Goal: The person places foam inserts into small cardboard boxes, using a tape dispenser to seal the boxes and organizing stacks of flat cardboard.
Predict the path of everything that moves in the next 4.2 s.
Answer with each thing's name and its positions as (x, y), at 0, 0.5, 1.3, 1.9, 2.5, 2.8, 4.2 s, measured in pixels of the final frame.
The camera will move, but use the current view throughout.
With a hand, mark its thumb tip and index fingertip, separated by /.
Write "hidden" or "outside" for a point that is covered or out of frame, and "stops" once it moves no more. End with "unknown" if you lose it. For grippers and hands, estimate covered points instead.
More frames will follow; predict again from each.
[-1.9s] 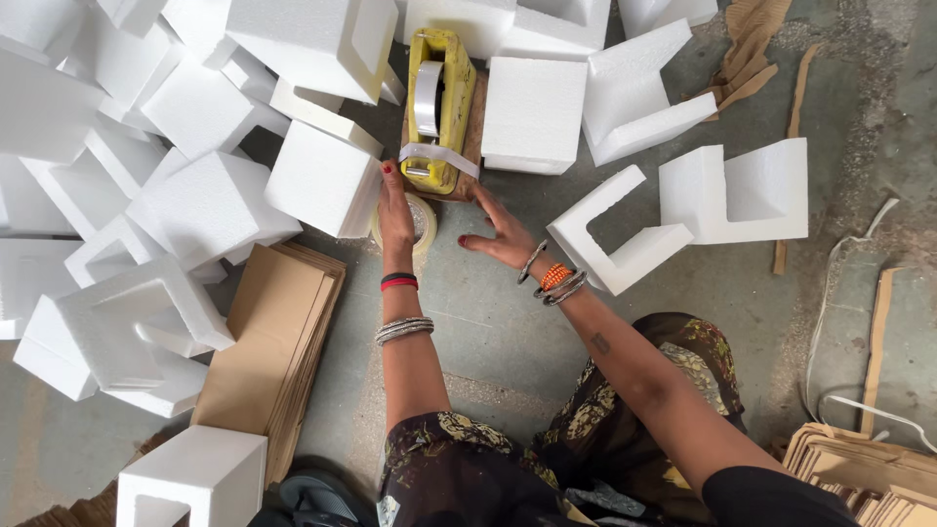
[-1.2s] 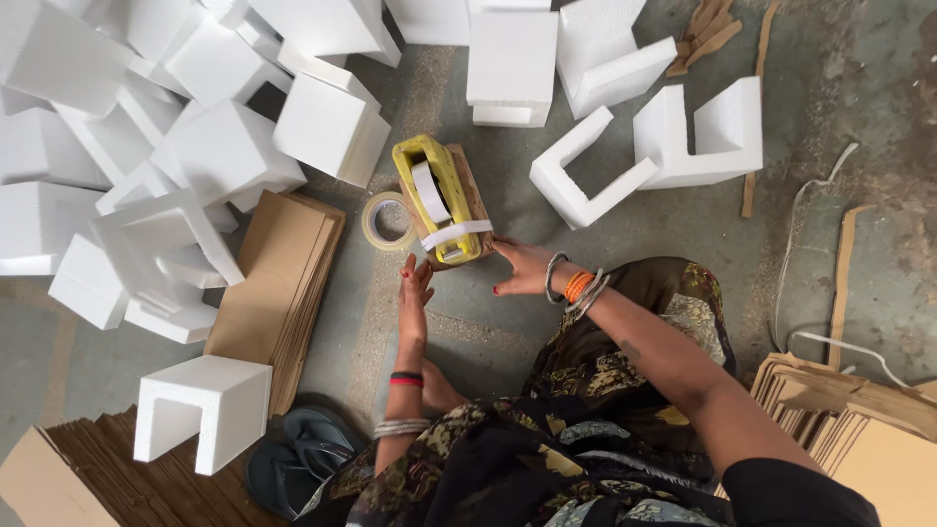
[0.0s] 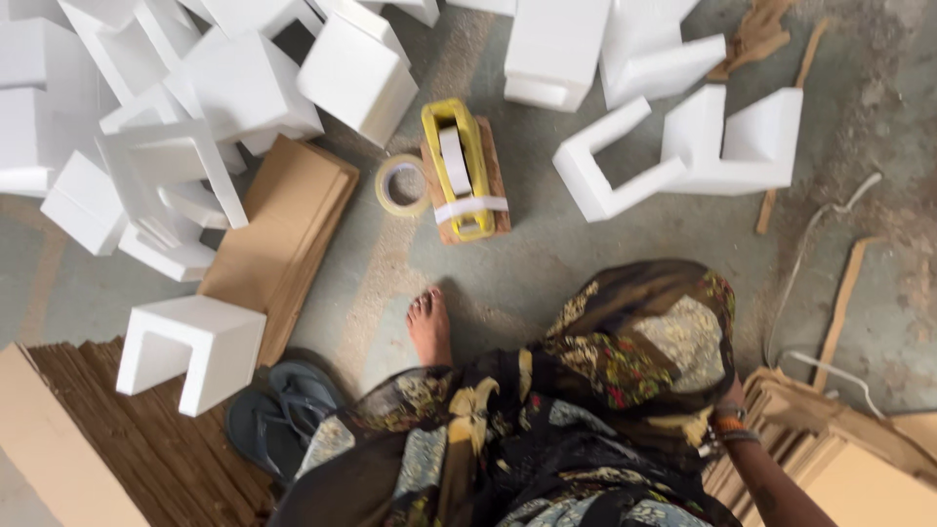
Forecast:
roll of tape: (404, 186) (404, 186) (404, 186) (404, 186) (348, 298) (330, 332) (339, 347)
U-shaped white foam insert: (731, 142) (731, 142) (727, 121) (642, 125) (628, 112) stops
left hand: (436, 303)/(431, 288) (444, 287)/(438, 268) (451, 257)/(449, 239) (433, 249)/(422, 209) (392, 295)/(384, 284) (366, 304)/(354, 294) (468, 214)/(469, 216)
right hand: (700, 349)/(708, 340) (700, 354)/(700, 352) (732, 143)/(788, 109) (599, 147)/(635, 111) (504, 251)/(505, 235) (498, 247)/(504, 222) (502, 269)/(531, 222)

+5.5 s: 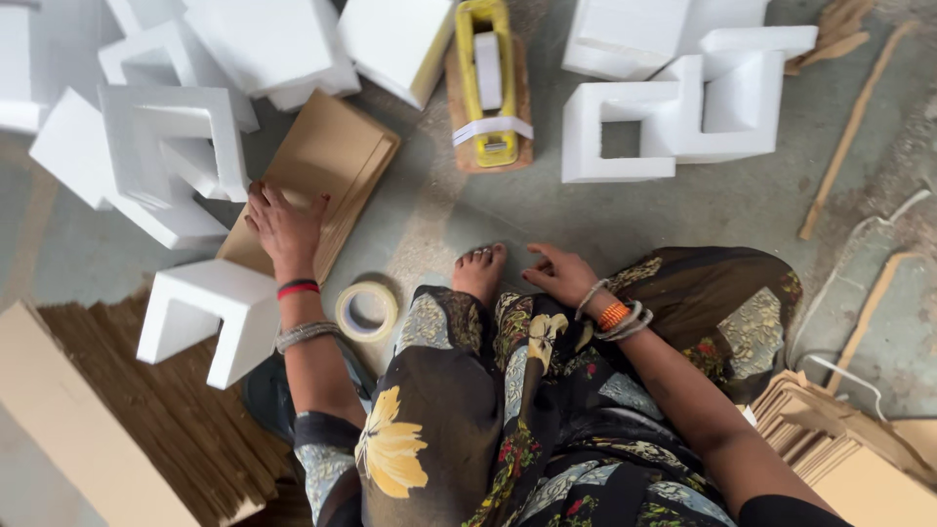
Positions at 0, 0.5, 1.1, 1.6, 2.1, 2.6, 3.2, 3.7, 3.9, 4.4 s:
stack of long cardboard strips: (315, 190) (303, 180) (330, 206) (410, 238) (496, 299) (496, 299) (496, 299) (496, 299) (496, 299) (422, 229)
U-shaped white foam insert: (209, 318) (209, 318) (184, 298) (270, 277) (227, 307) stops
white foam channel piece: (173, 146) (193, 153) (203, 154) (261, 191) stops
left hand: (325, 197)/(266, 178) (319, 206)/(253, 193) (346, 243)/(291, 195) (435, 295)/(422, 256) (398, 232)/(398, 234) (390, 224)/(385, 218) (313, 276)/(310, 259) (367, 364)/(358, 350) (355, 346)/(352, 336) (307, 223)/(250, 216)
right hand: (526, 277)/(531, 247) (361, 156)/(393, 112) (412, 215)/(427, 199) (501, 223)/(539, 187) (444, 346)/(430, 344) (512, 244)/(501, 248) (531, 253)/(524, 238) (490, 293)/(496, 288) (523, 302)/(533, 294) (527, 198)/(554, 182)

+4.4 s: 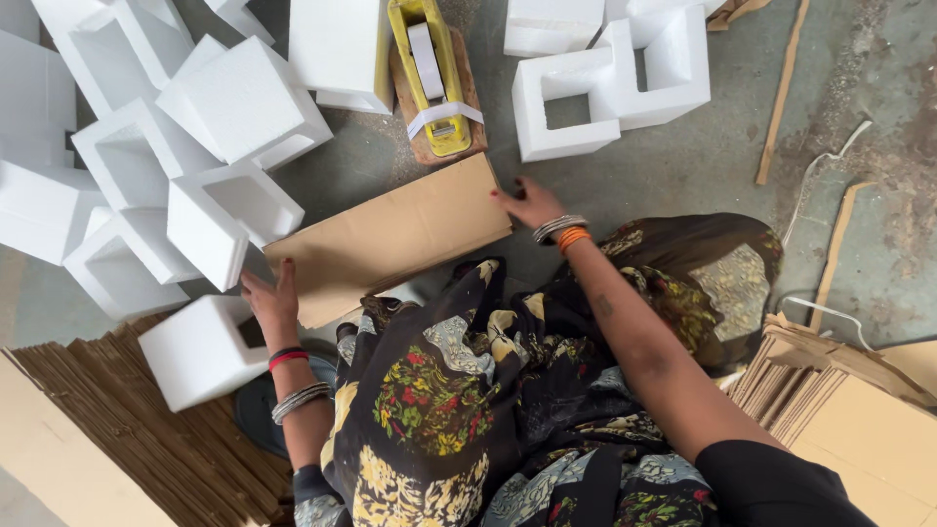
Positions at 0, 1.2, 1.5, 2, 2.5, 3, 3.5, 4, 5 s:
U-shaped white foam insert: (565, 105) (618, 68) (599, 92) (540, 188) (475, 182) (489, 211) outside (488, 285) (488, 285)
stack of long cardboard strips: (392, 237) (481, 185) (469, 192) (447, 198) (414, 219) (527, 257) stops
left hand: (292, 260)/(236, 264) (396, 232)/(352, 223) (395, 232)/(353, 214) (393, 233)/(356, 214) (384, 242)/(354, 225) (356, 331)/(330, 319) outside outside outside
right hand: (495, 197)/(520, 178) (621, 110)/(619, 82) (595, 171)/(607, 145) (524, 239)/(527, 208) (442, 196)/(466, 194) (454, 168)/(465, 180) (312, 498)/(272, 479) (324, 272)/(297, 248) (421, 309)/(392, 300)

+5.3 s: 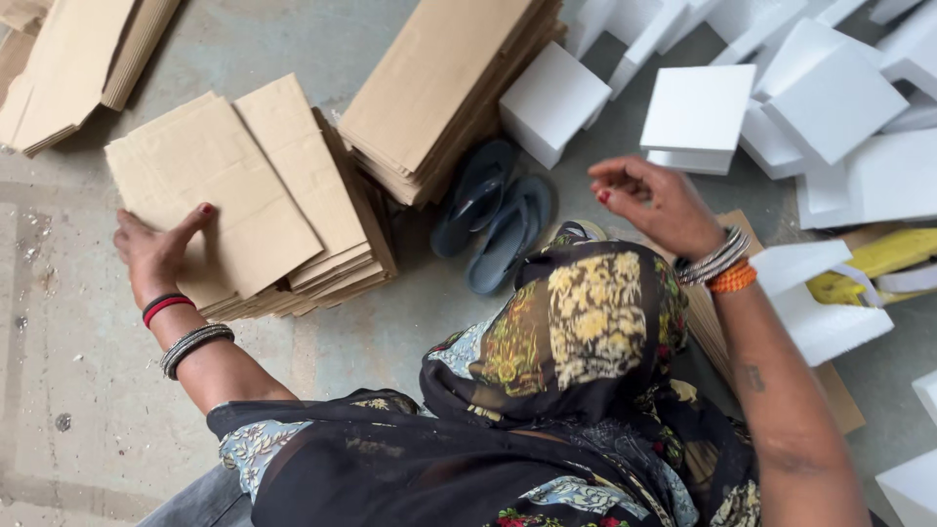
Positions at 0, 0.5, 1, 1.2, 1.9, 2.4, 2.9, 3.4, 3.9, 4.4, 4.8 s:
bundle of flat cardboard sheets: (315, 183) (315, 183) (282, 204) (286, 209) (305, 261) (318, 287) (507, 174) outside outside outside outside
stack of square cardboard pieces: (214, 202) (199, 216) (170, 242) (176, 245) (157, 259) (156, 257) (224, 235) hidden hidden hidden hidden
left hand: (209, 212)/(124, 210) (204, 248)/(104, 225) (185, 277)/(81, 263) (186, 277)/(85, 262) (167, 290)/(81, 277) (176, 284)/(79, 264) (229, 250)/(116, 189) (566, 125)/(592, 26) (740, 192)/(769, 150) (773, 241)/(802, 213) (822, 241)/(879, 208)
right hand: (607, 192)/(597, 169) (331, 268)/(360, 191) (311, 273)/(345, 229) (313, 279)/(341, 244) (338, 307)/(376, 256) (399, 362)/(405, 291) (612, 367)/(590, 254) outside outside outside outside

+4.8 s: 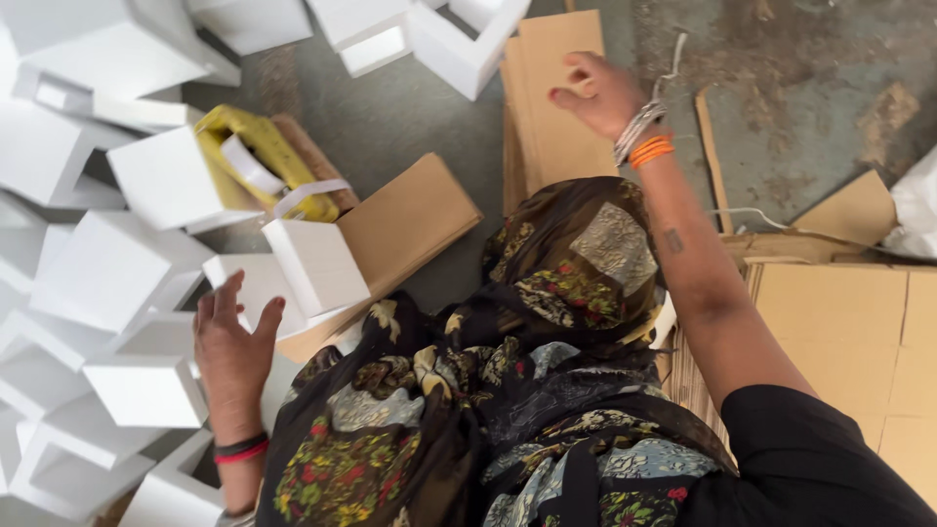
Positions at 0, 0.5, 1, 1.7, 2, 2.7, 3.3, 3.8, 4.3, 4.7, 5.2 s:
U-shaped white foam insert: (290, 280) (322, 270) (363, 255) (367, 245) (361, 248) (346, 257) (341, 274) (345, 277) (367, 273) stops
creased cardboard strip: hidden (406, 221) (419, 207) (329, 295) (315, 301) (382, 224) (385, 286) (386, 292) (406, 303) (409, 317) (414, 320)
left hand: (285, 304)/(242, 272) (311, 295)/(261, 278) (370, 286)/(318, 266) (311, 328)/(290, 328) (301, 326)/(286, 327) (351, 276)/(298, 254) (317, 266)/(284, 244) (320, 265)/(286, 243) (351, 258)/(325, 231) stops
right hand: (550, 101)/(566, 66) (442, 201)/(456, 150) (438, 199)/(443, 147) (404, 241)/(394, 180) (400, 245)/(389, 186) (386, 270)/(390, 207) (396, 292)/(397, 246) (385, 301)/(377, 242) (406, 300)/(395, 274) (469, 237)/(436, 205) (611, 90)/outside

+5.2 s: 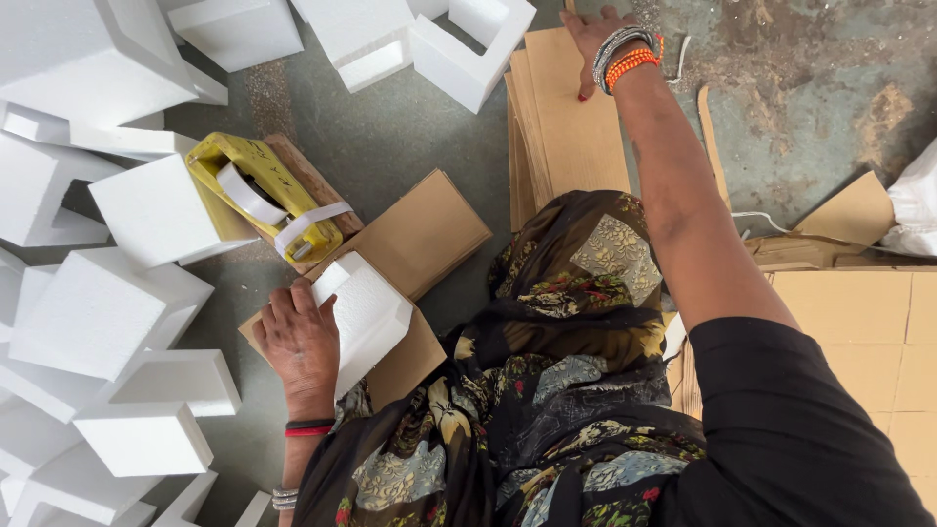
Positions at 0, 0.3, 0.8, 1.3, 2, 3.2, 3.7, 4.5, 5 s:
U-shaped white foam insert: (360, 315) (361, 315) (354, 323) (327, 294) (322, 305) (343, 322) (349, 324) (339, 340) (347, 359)
creased cardboard strip: (406, 359) (406, 361) (400, 363) (387, 383) (368, 413) (384, 387) (400, 376) (383, 389) (388, 390)
cardboard sheet with orange side: (578, 110) (580, 116) (584, 95) (366, 371) (386, 367) (366, 284) (340, 259) (367, 299) (356, 320)
left hand: (331, 300)/(300, 287) (332, 301)/(303, 287) (325, 306)/(295, 287) (326, 307)/(304, 288) (334, 310)/(315, 272) stops
right hand: (588, 101)/(568, 8) (586, 93)/(589, 31) (643, 71)/(654, 40) (346, 323)/(329, 318) (356, 321)/(339, 324) (402, 325)/(406, 225) (341, 380)/(337, 270) (380, 263)/(365, 233) (355, 297)/(347, 264)

